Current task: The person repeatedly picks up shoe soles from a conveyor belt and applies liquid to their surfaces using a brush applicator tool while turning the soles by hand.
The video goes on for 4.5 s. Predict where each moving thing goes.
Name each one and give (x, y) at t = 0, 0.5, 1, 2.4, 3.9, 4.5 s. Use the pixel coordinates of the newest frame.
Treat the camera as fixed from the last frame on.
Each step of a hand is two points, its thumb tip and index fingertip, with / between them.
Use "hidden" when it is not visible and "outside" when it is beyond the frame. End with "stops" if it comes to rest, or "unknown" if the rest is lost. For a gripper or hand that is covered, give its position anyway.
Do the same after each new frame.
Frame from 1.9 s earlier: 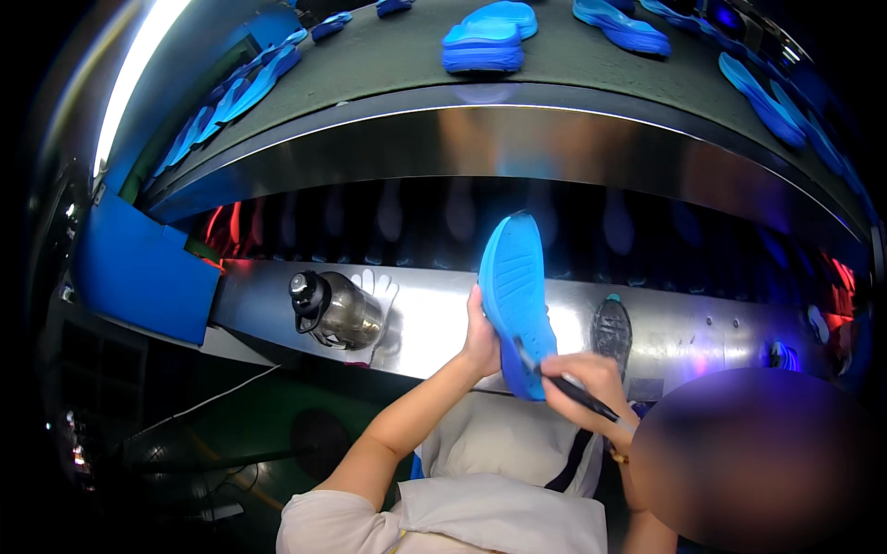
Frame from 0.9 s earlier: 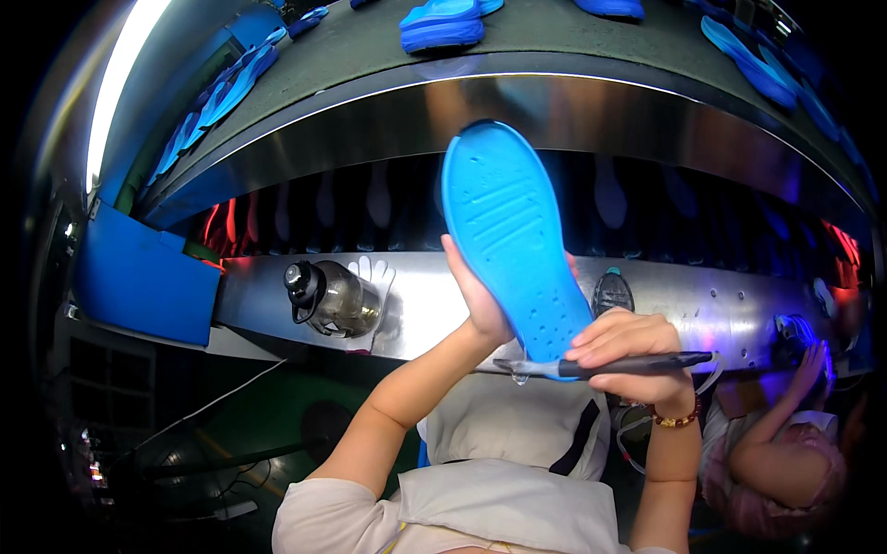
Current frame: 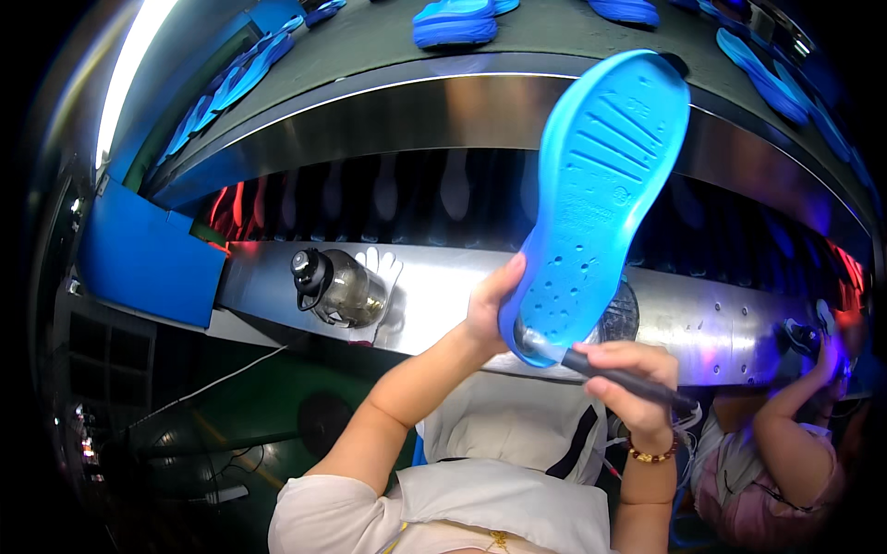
blue shoe sole: (593, 211) (611, 316) (564, 310) (505, 235) (591, 321) (580, 308)
black-handled applicator brush: (610, 373) (637, 381) (657, 369) (613, 393) (633, 398) (641, 357)
left hand: (502, 243)/(569, 234) (577, 275)/(599, 300) (537, 259)/(555, 288) (409, 179)/(522, 171) (572, 276)/(591, 299) (540, 279)/(567, 296)
right hand: (595, 384)/(595, 357) (616, 397)/(608, 384) (637, 369)/(628, 353) (599, 401)/(593, 383) (611, 396)/(596, 386) (626, 372)/(617, 350)

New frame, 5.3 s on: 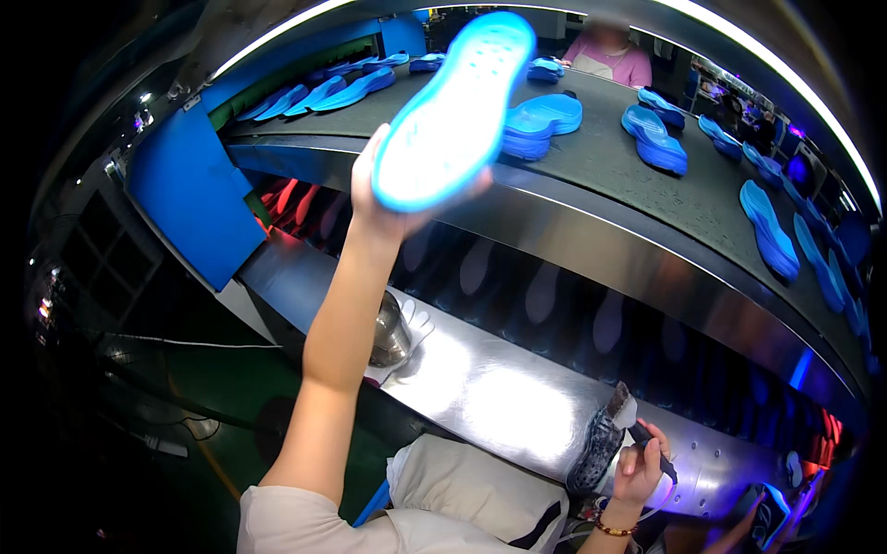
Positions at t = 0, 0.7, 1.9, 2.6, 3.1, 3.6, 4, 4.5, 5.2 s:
blue shoe sole: (539, 125) (473, 181) (541, 399) (549, 378) (542, 342) (623, 359) (602, 431) (568, 419) (551, 391)
black-handled applicator brush: (643, 434) (636, 442) (578, 464) (605, 452) (593, 474) (601, 475) (621, 478) (624, 481) (568, 490)
left hand: (385, 131)/(447, 120) (413, 204)/(429, 189) (512, 352)/(568, 381) (501, 335)/(579, 363) (478, 300)/(569, 318) (551, 367)/(589, 366) (580, 398)/(587, 420) (545, 378)/(556, 400) (512, 331)/(575, 357)
right hand: (656, 443)/(649, 428) (630, 447)/(639, 430) (565, 462)/(568, 448) (582, 454)/(587, 437) (576, 477)/(580, 462) (582, 484)/(587, 462) (596, 490)/(592, 478) (609, 478)/(608, 466) (565, 485)/(566, 475)

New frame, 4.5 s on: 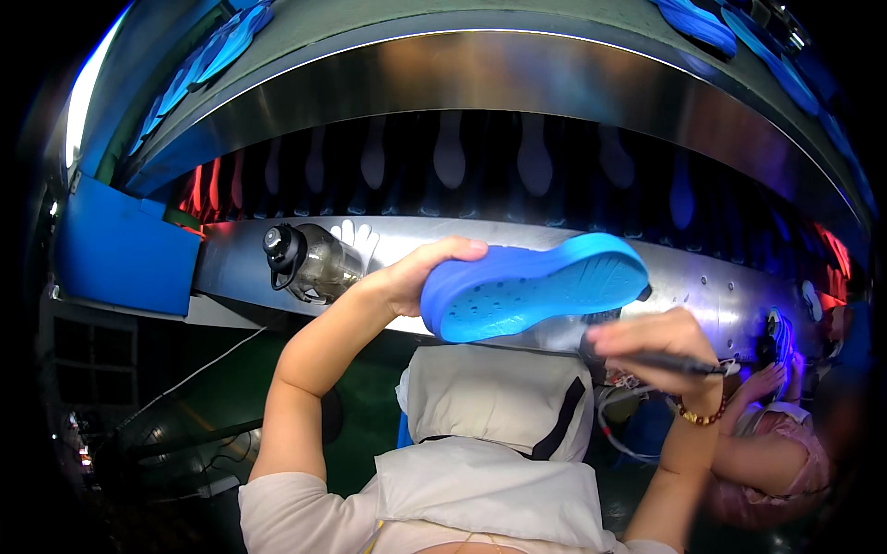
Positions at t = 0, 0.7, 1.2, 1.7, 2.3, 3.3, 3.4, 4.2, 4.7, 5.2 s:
blue shoe sole: (535, 289) (509, 258) (510, 263) (507, 252) (529, 235) (567, 150) (572, 152) (574, 308) (566, 273) (319, 43)
black-handled applicator brush: (635, 353) (567, 379) (613, 331) (603, 340) (600, 343) (608, 337) (595, 395) (664, 360) (673, 260) (655, 325)
left hand: (486, 246)/(519, 268) (438, 204)/(527, 208) (421, 196)/(527, 195) (430, 186)/(523, 192) (420, 203)/(523, 176) (425, 169)/(521, 143) (437, 154)/(539, 142) (565, 244)/(587, 275) (505, 219)/(556, 239) (216, 80)/(308, 23)
right hand: (614, 352)/(608, 339) (563, 372)/(559, 362) (574, 357)/(570, 335) (597, 348)/(593, 329) (610, 337)/(600, 315) (588, 360)/(587, 333) (577, 403)/(571, 382) (641, 363)/(632, 345) (659, 258)/(662, 242) (672, 325)/(654, 309)

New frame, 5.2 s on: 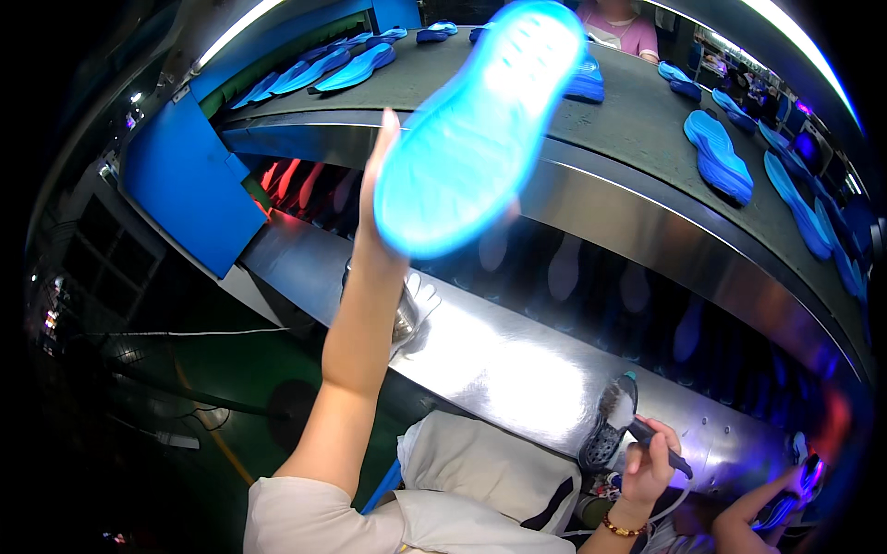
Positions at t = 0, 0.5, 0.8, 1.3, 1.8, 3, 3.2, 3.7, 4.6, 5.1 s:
blue shoe sole: (478, 132) (438, 66) stops
blue shoe sole: (583, 78) (583, 78) (570, 116) (574, 106) (582, 305) (558, 351) (551, 365) (536, 391) (523, 419) (588, 399)
black-handled applicator brush: (649, 436) (639, 432) (644, 435) (660, 449) (659, 443) (649, 439) (646, 440) (643, 442) (644, 436) (652, 401)
left hand: (396, 119)/(484, 117) (588, 45)/(581, 55) (586, 100)/(533, 83) (553, 104)/(555, 125) (577, 305)/(575, 303) (553, 335)/(563, 339) (545, 339)/(553, 347) (546, 360)/(542, 380) (508, 409)/(544, 414) (552, 342)/(613, 368)
right hand: (662, 438)/(651, 424) (654, 431)/(644, 422) (654, 433)/(645, 424) (666, 441)/(660, 431) (668, 437)/(660, 425) (656, 436)/(649, 427) (654, 436)/(646, 428) (650, 437)/(644, 429) (648, 431)/(644, 421) (649, 403)/(651, 389)

